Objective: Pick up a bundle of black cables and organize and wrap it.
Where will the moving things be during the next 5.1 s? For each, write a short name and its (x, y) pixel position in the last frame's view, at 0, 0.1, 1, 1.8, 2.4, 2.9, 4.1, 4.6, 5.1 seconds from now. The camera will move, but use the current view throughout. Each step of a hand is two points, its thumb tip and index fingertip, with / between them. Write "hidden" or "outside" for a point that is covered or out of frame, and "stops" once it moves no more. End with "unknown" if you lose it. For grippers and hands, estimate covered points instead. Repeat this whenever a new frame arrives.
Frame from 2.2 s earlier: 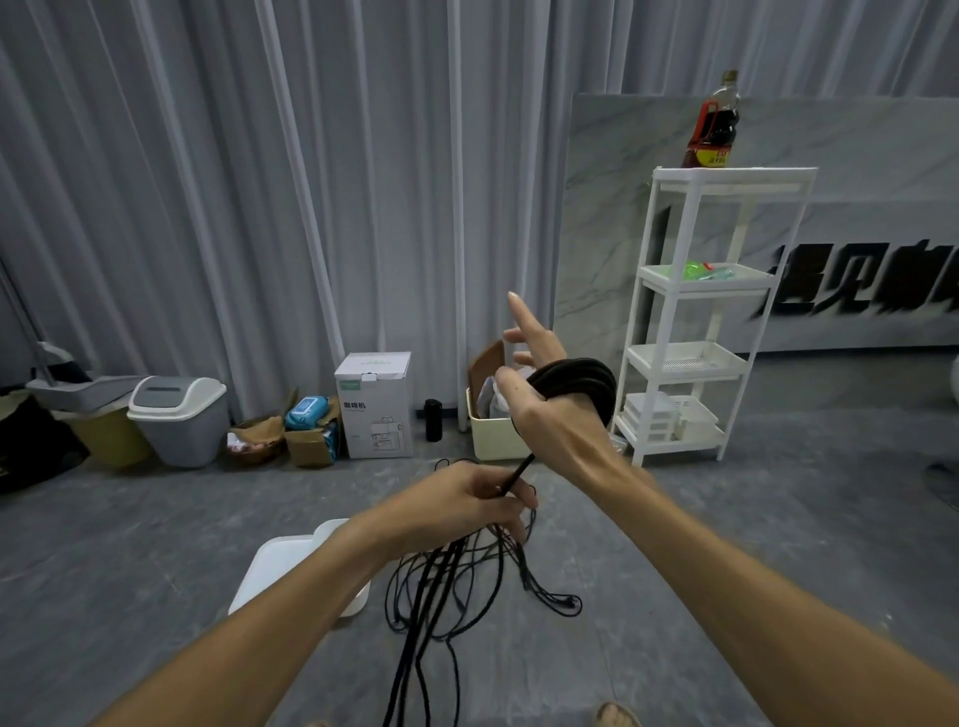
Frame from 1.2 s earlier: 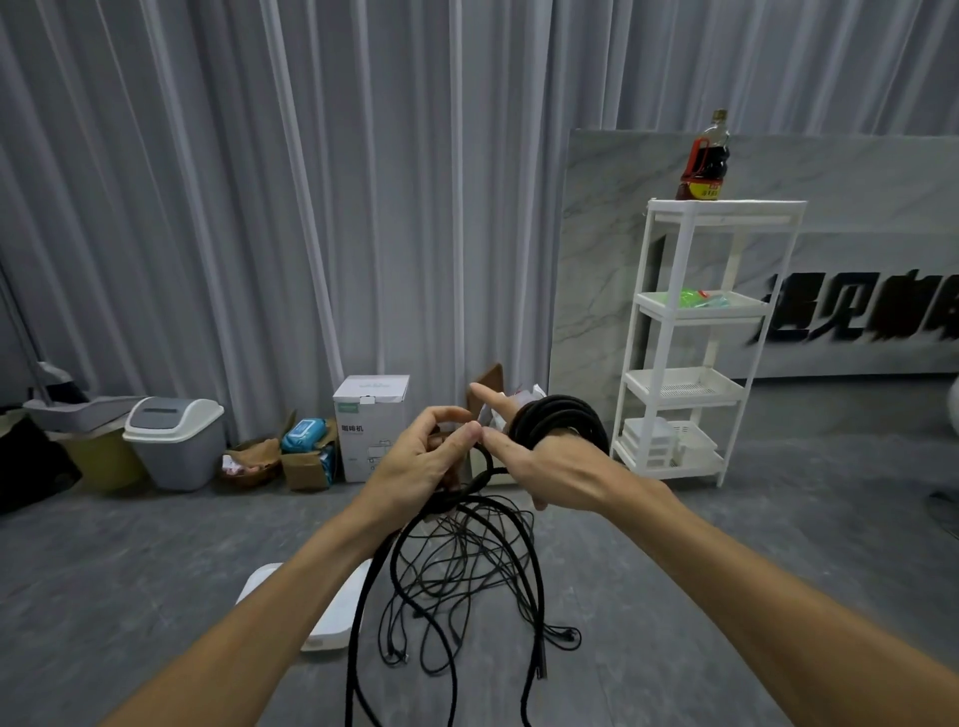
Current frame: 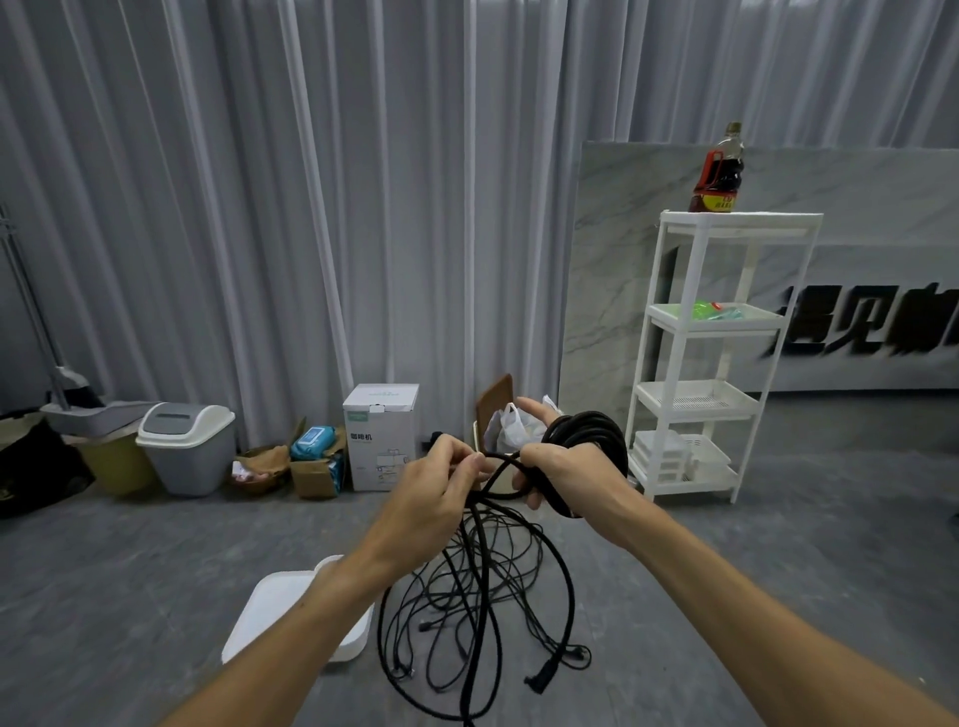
thick black cable: (577, 435) (579, 429) (626, 412) (614, 418) (603, 421) (588, 424) (617, 406) (649, 400) (630, 403)
left hand: (478, 454)/(484, 469) (477, 449)/(483, 464) (469, 487)/(463, 486) (499, 450)/(508, 470) (462, 431)/(471, 442) (447, 432)/(470, 435) (479, 447)/(471, 429) (432, 420)/(411, 446) (469, 418)/(467, 419)
right hand: (519, 455)/(514, 398) (522, 449)/(513, 397) (567, 417)/(549, 405) (537, 425)/(525, 414) (533, 462)/(509, 420) (519, 469)/(494, 434) (552, 443)/(530, 416) (587, 416)/(573, 404) (561, 434)/(547, 418)

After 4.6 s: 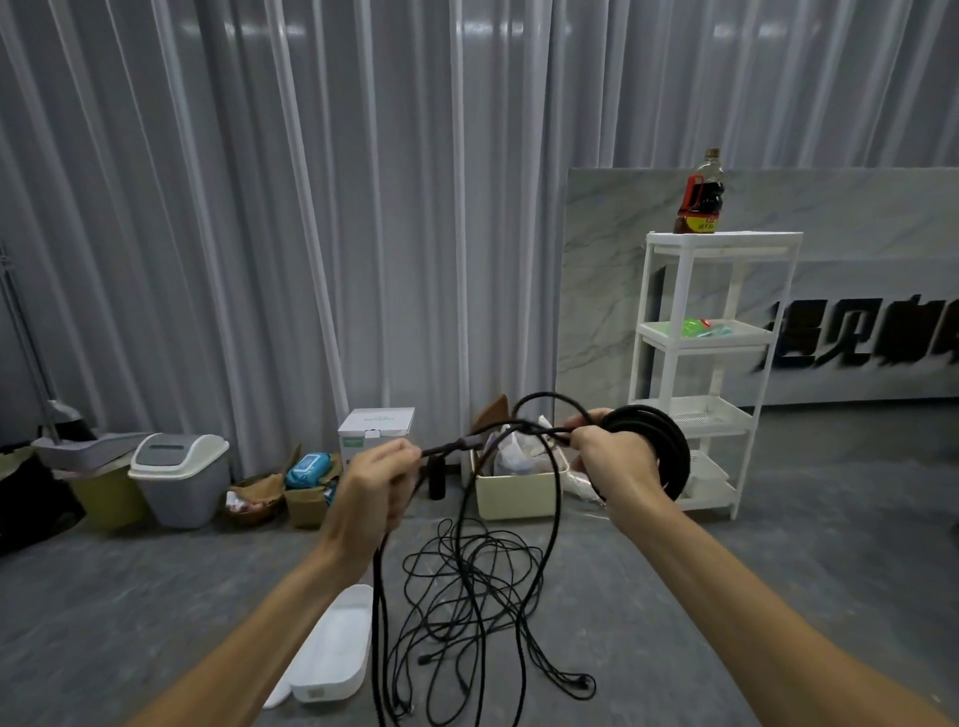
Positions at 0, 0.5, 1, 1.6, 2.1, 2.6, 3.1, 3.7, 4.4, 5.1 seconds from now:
thick black cable: (635, 426) (617, 429) (612, 432) (615, 440) (614, 443) (603, 429) (602, 437) (610, 422) (593, 414) (599, 405)
left hand: (423, 451)/(401, 478) (460, 448)/(458, 449) (485, 441)/(501, 452) (457, 415)/(476, 416) (465, 408)/(461, 399) (503, 436)/(479, 473) (443, 346)/(445, 378) (496, 385)/(487, 416) (511, 445)/(491, 465) (511, 416)/(493, 436)
right hand: (577, 442)/(562, 430) (551, 461)/(537, 445) (536, 463)/(526, 449) (532, 447)/(520, 444) (547, 450)/(521, 443) (538, 446)/(513, 422) (521, 457)/(510, 463) (533, 451)/(521, 450) (510, 451)/(520, 465) (525, 459)/(545, 478)

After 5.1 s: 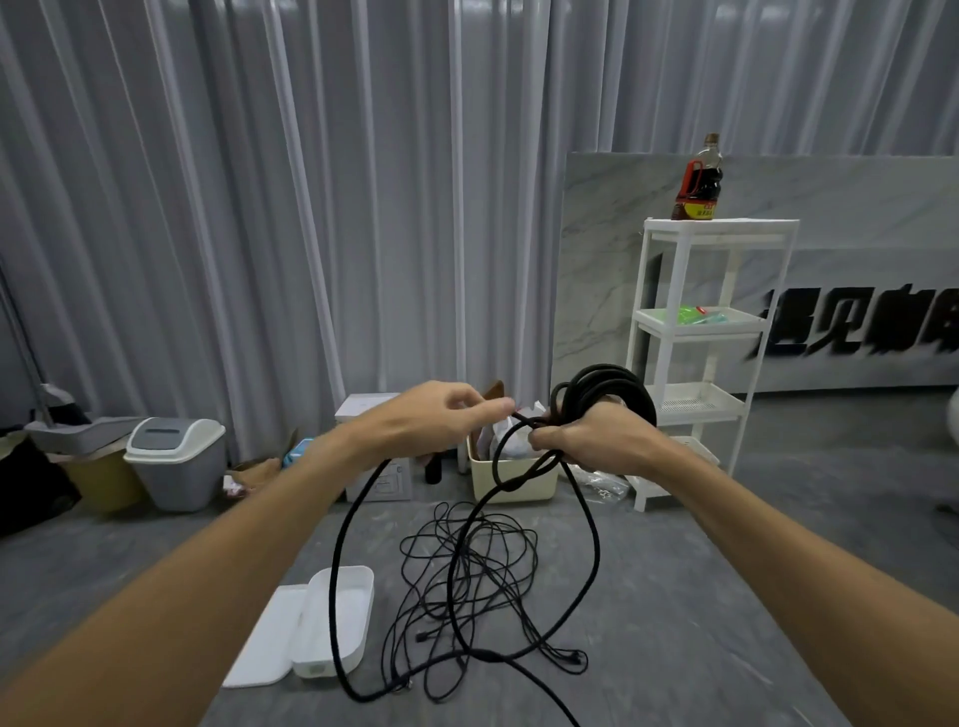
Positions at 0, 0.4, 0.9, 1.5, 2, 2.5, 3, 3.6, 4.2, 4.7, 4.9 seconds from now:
thick black cable: (599, 387) (628, 397) (631, 381) (611, 371) (616, 388) (614, 373) (605, 371) (603, 361) (590, 372) (594, 365) (658, 348)
left hand: (514, 397)/(495, 418) (380, 311)/(385, 343) (374, 352)/(362, 336) (539, 537)/(554, 509) (493, 456)/(501, 454) (492, 450)/(503, 462) (488, 357)/(493, 367) (496, 374)/(496, 386) (397, 296)/(428, 318) (413, 299)/(433, 336) (341, 333)/(322, 384)
right hand: (527, 440)/(546, 458) (560, 436)/(574, 460) (556, 415)/(572, 438) (529, 406)/(541, 429) (535, 420)/(568, 461) (543, 400)/(542, 416) (531, 394)/(527, 406) (520, 395)/(523, 409) (498, 406)/(498, 404) (519, 380)/(533, 416) (587, 348)/(604, 401)

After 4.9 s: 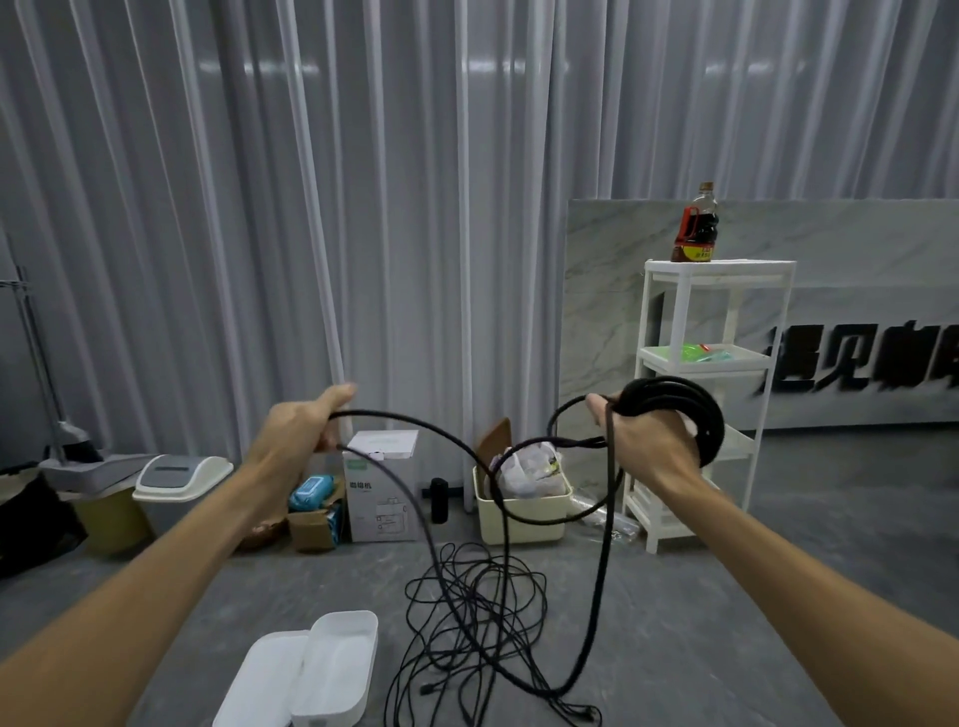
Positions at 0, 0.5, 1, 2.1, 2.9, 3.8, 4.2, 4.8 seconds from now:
thick black cable: (656, 396) (654, 373) (606, 368) (611, 368) (597, 372) (599, 385) (598, 375) (591, 374)
left hand: (355, 381)/(336, 431) (400, 434)/(388, 457) (531, 377)/(537, 382) (476, 455)/(489, 422) (469, 388)/(489, 387) (386, 334)/(395, 354) (391, 381)/(389, 384) (494, 451)/(499, 450)
right hand: (589, 394)/(607, 445) (582, 363)/(582, 404) (519, 378)/(521, 402) (531, 430)/(538, 427) (529, 438)/(514, 421) (535, 459)/(536, 454) (527, 427)/(533, 421) (515, 423)/(526, 424)

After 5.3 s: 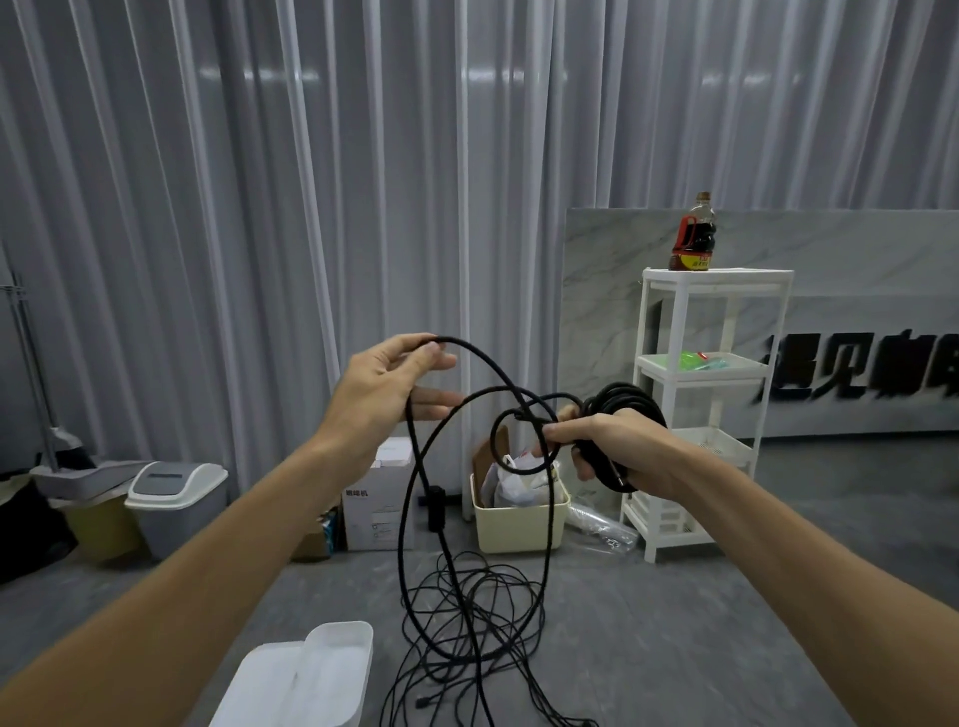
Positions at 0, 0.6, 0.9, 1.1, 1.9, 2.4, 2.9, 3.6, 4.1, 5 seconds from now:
thick black cable: (614, 402) (622, 355) (608, 359) (602, 361) (593, 360) (580, 355) (588, 347) (582, 423) (576, 369) (607, 350)
left hand: (431, 347)/(442, 341) (441, 375)/(462, 401) (432, 374)/(430, 378) (466, 388)/(473, 386) (444, 380)/(446, 383) (452, 409)/(486, 386) (437, 435)/(489, 417) (311, 294)/(334, 326) (458, 341)/(466, 380) (369, 318)/(371, 367)
right hand: (542, 436)/(558, 437) (549, 371)/(554, 380) (532, 376)/(536, 379) (522, 378)/(529, 381) (508, 385)/(513, 411) (500, 378)/(503, 398) (517, 374)/(533, 382) (551, 457)/(549, 454) (520, 413)/(530, 414) (562, 378)/(569, 381)

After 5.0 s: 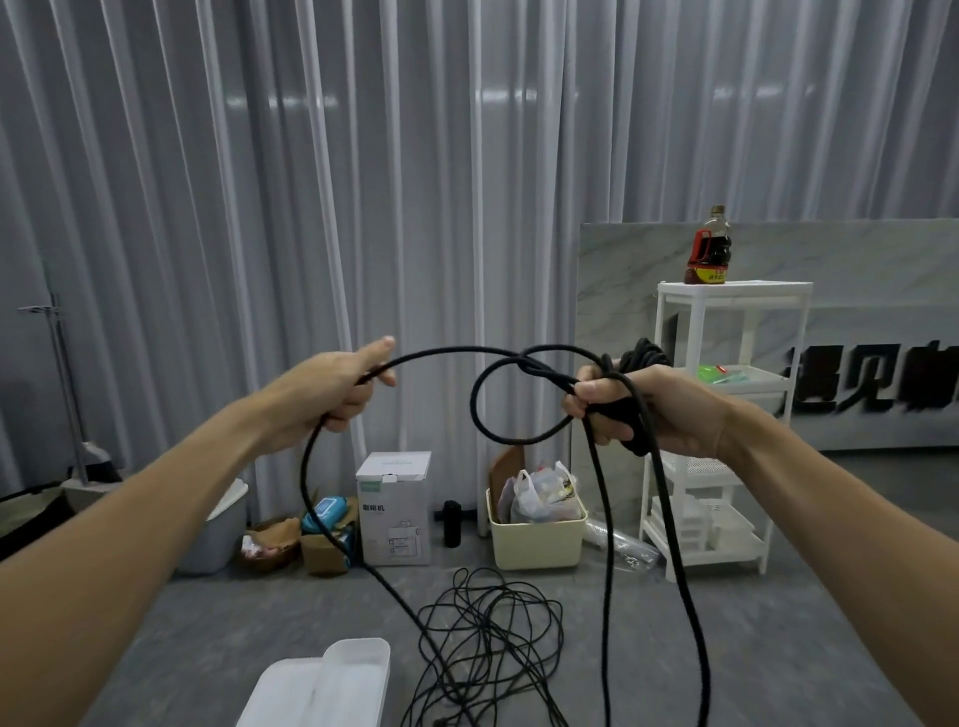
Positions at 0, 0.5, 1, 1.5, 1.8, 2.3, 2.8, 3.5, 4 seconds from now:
thick black cable: (626, 369) (620, 372) (633, 363) (611, 409) (616, 421) (595, 430) (603, 439) (608, 441) (599, 430)
left hand: (394, 339)/(395, 385) (433, 338)/(423, 372) (427, 345)/(437, 398) (520, 335)/(484, 385) (444, 313)/(400, 360) (427, 315)/(376, 372) (390, 376)/(363, 436) (420, 336)/(392, 384) (475, 378)/(476, 423)
right hand: (583, 397)/(590, 400) (572, 409)/(583, 416) (581, 386)/(596, 400) (571, 383)/(580, 407) (581, 392)/(590, 416) (548, 397)/(524, 398) (565, 410)/(576, 419) (564, 411)/(563, 444) (558, 400)/(560, 428)

